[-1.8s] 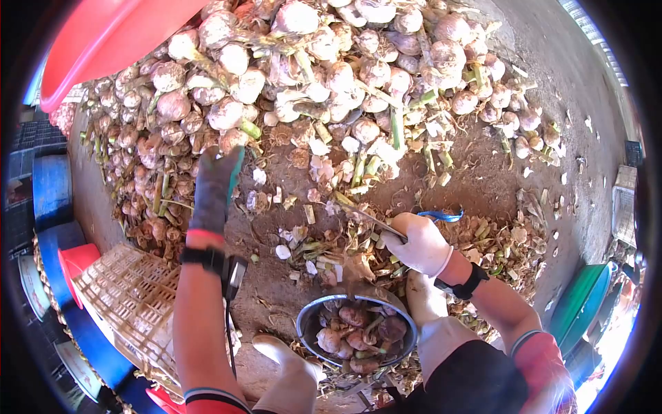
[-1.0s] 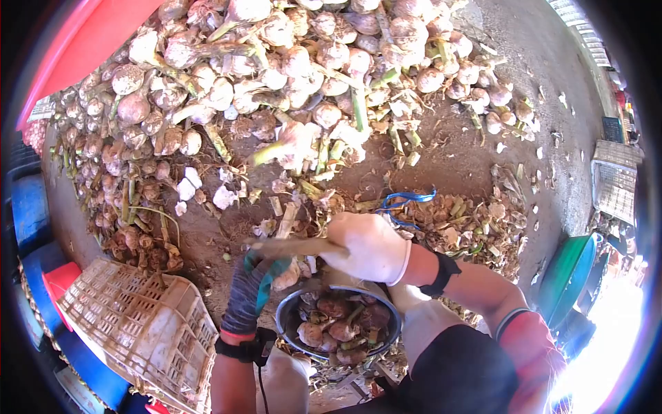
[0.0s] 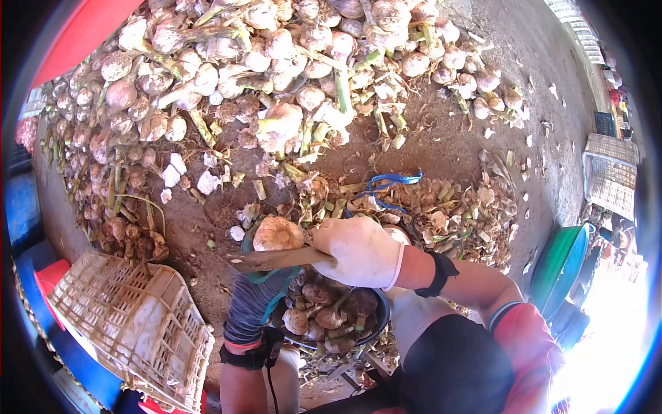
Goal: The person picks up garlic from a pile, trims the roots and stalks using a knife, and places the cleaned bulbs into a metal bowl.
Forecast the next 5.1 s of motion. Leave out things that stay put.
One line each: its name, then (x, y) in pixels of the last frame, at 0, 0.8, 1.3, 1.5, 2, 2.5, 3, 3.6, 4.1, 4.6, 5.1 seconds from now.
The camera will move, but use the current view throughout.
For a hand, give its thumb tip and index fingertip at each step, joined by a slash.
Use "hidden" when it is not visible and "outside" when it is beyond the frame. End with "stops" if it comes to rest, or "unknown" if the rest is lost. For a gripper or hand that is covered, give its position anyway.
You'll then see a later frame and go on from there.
broad-bladed knife: (281, 259) (343, 196) (369, 141) (364, 145) (286, 250) (299, 226) (287, 301) (320, 208) (317, 187) (317, 188) (284, 215)
large pale garlic bulb: (277, 236) (309, 305) (350, 316) hidden hidden hidden hidden hidden hidden hidden hidden
pink garlic bulb with thick green stalk: (280, 125) (280, 125) (278, 132) (278, 135) (273, 226) (292, 282) (220, 214) (260, 272) (342, 318) stops
small round garlic bulb: hidden hidden hidden hidden hidden hidden hidden hidden hidden (236, 200) (266, 212)
left hand: (295, 271)/(267, 233) (306, 327)/(316, 296) (295, 116)/(299, 89) (267, 152)/(265, 130) (278, 254)/(261, 226) (317, 305)/(297, 258) (216, 223)/(211, 196) (271, 290)/(261, 255) (230, 148)/(211, 129) (244, 241)/(228, 218) (283, 229)/(258, 188)
right hand: (316, 265)/(325, 253) (342, 207)/(353, 206) (368, 171)/(373, 174) (368, 176)/(373, 181) (331, 244)/(336, 234) (334, 230)/(340, 225) (317, 287)/(325, 275) (326, 221)/(338, 219) (332, 205)/(345, 208) (332, 206)/(345, 207) (312, 224)/(326, 222)

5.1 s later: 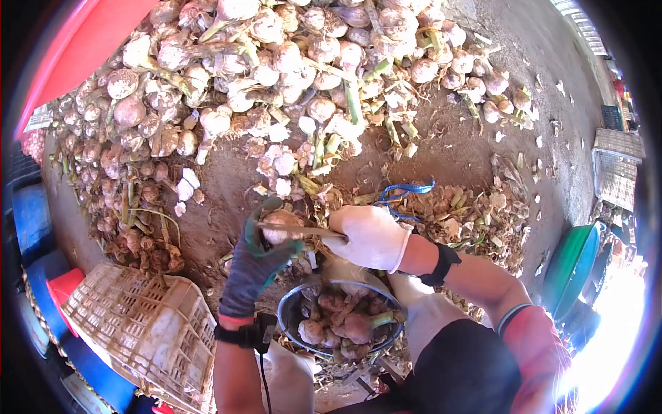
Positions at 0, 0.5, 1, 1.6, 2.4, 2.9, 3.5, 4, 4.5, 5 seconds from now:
broad-bladed knife: (300, 230) (298, 261) (304, 255) (302, 248) (351, 194) (303, 237) (306, 263) (344, 182) (311, 220) (301, 278)
small round garlic bulb: (281, 227) (290, 247) (244, 236) (279, 287) hidden hidden hidden hidden hidden hidden
lumpy white garlic bulb: (214, 120) (214, 120) (214, 120) (214, 120) (219, 119) (291, 221) (292, 247) (293, 281) (302, 274) (251, 230)
left hand: (299, 243)/(273, 203) (312, 270)/(285, 239) (263, 251)/(230, 218) (306, 297)/(290, 265) (236, 133)/(209, 107) (307, 246)/(287, 213) (298, 264)/(289, 256) (290, 298)/(289, 259) (302, 280)/(301, 262) (228, 243)/(230, 216)
right hand: (328, 239)/(341, 236) (330, 258)/(338, 248) (327, 261)/(342, 255) (331, 247)/(343, 243) (361, 209)/(367, 208) (338, 239)/(347, 235) (336, 258)/(341, 245) (357, 206)/(370, 209) (342, 237)/(352, 233) (327, 281)/(340, 272)

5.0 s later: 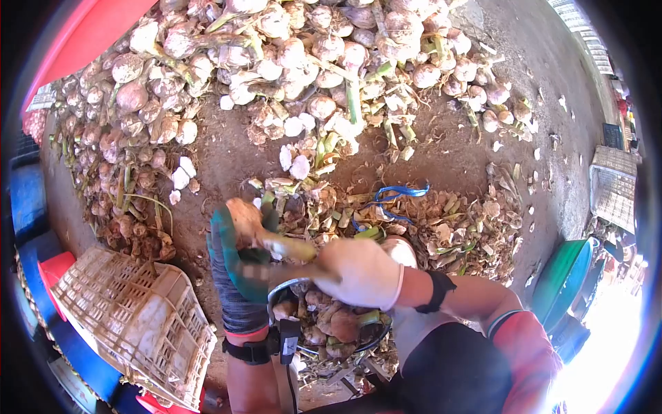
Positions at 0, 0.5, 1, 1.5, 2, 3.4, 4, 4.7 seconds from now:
broad-bladed knife: (290, 272) (337, 211) (357, 182) (352, 175) (336, 211) (296, 290) (312, 275) (404, 171)
lumpy white garlic bulb: (243, 221) (311, 322) stops
small brownish garlic bulb: hidden hidden (241, 89) (273, 128) (293, 236) (288, 270) (295, 293) hidden
left hand: (220, 232)/(224, 206) (320, 341)/(317, 292) (253, 99)/(235, 80) (274, 138)/(276, 107) (304, 238)/(294, 220) (301, 296)/(289, 276) (328, 332)/(320, 291) (318, 136)/(327, 104)
right hand: (316, 277)/(329, 269) (348, 229)/(357, 232) (364, 203)/(374, 208) (361, 200)/(372, 204) (340, 220)/(353, 221) (331, 289)/(336, 276) (346, 267)/(357, 261) (406, 197)/(411, 200)

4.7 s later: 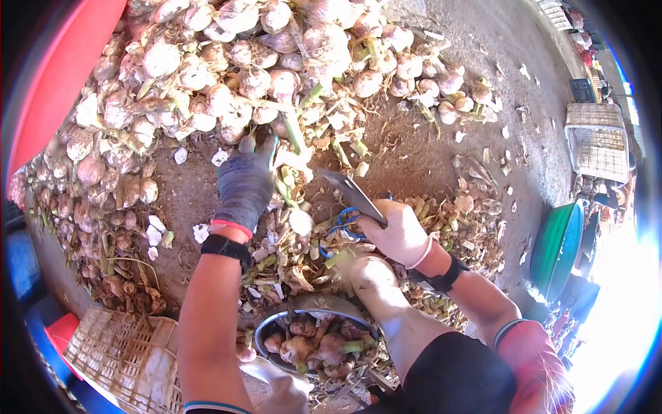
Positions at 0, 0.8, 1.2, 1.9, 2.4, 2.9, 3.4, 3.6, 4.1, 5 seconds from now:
broad-bladed knife: (354, 196) (291, 249) (276, 235) (274, 310) (303, 223) (305, 229) (295, 233) (281, 248) (282, 224) (293, 250)
round pinkish garlic bulb: (263, 135) (279, 232) (292, 289) (264, 290) (312, 327) stops
tan garlic bulb: hidden hidden hidden hidden hidden hidden (164, 291) (184, 262) (287, 290) (284, 322)
small brown garlic with dry stalk: hidden hidden hidden hidden hidden hidden (184, 297) (223, 302) (242, 308) (242, 308)
left hand: (265, 176)/(267, 141) (291, 289)/(269, 251) (303, 318)/(272, 279) (283, 319)/(256, 295) (234, 318)/(209, 295) (186, 281)/(163, 269) (153, 285)/(149, 278) (181, 274)/(176, 263) (279, 323)/(269, 298) (296, 334)/(268, 293)
right hand: (360, 222)/(367, 223) (306, 275)/(316, 267) (286, 278)/(291, 269) (305, 302)/(309, 289) (311, 253)/(315, 252) (313, 256)/(319, 255) (303, 258)/(315, 257) (292, 269)/(303, 268) (288, 274)/(291, 272) (317, 260)/(330, 257)

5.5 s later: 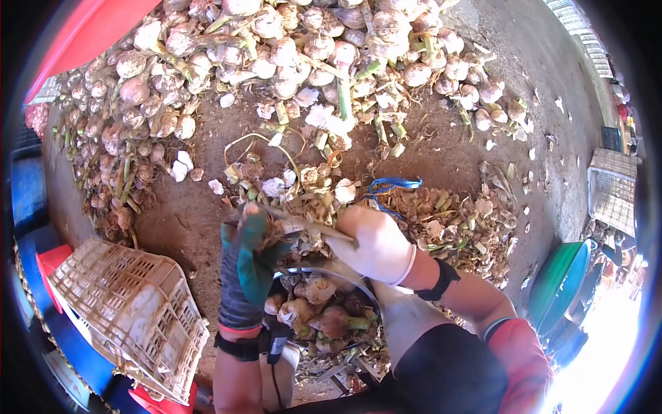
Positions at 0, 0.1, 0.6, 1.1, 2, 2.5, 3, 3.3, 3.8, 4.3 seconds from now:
broad-bladed knife: (305, 223) (318, 209) (335, 197) (312, 213) (286, 268) (317, 195) (308, 220) (288, 231) (296, 224) (301, 242)
tan garlic bulb: (252, 219) (273, 246) (331, 322) hidden hidden hidden hidden hidden hidden hidden
dirty brown garlic bulb: (233, 237) (233, 237) (233, 237) (237, 232) (273, 249) (253, 270) (242, 241) (323, 298) hidden hidden
left hand: (245, 241)/(253, 210) (270, 253)/(271, 224) (318, 336)/(317, 304) (253, 243)/(235, 225) (288, 277)/(272, 251) (266, 288)/(256, 231) (232, 255)/(238, 222) (307, 297)/(313, 267) (318, 266)/(321, 254) (282, 257)/(286, 251)
right hand: (329, 242)/(343, 239) (335, 230)/(346, 230) (348, 223)/(355, 224) (330, 235)/(342, 235) (318, 258)/(323, 245) (331, 218)/(344, 219) (321, 236)/(337, 236) (314, 241)/(328, 236) (313, 247)/(327, 244) (330, 242)/(341, 235)

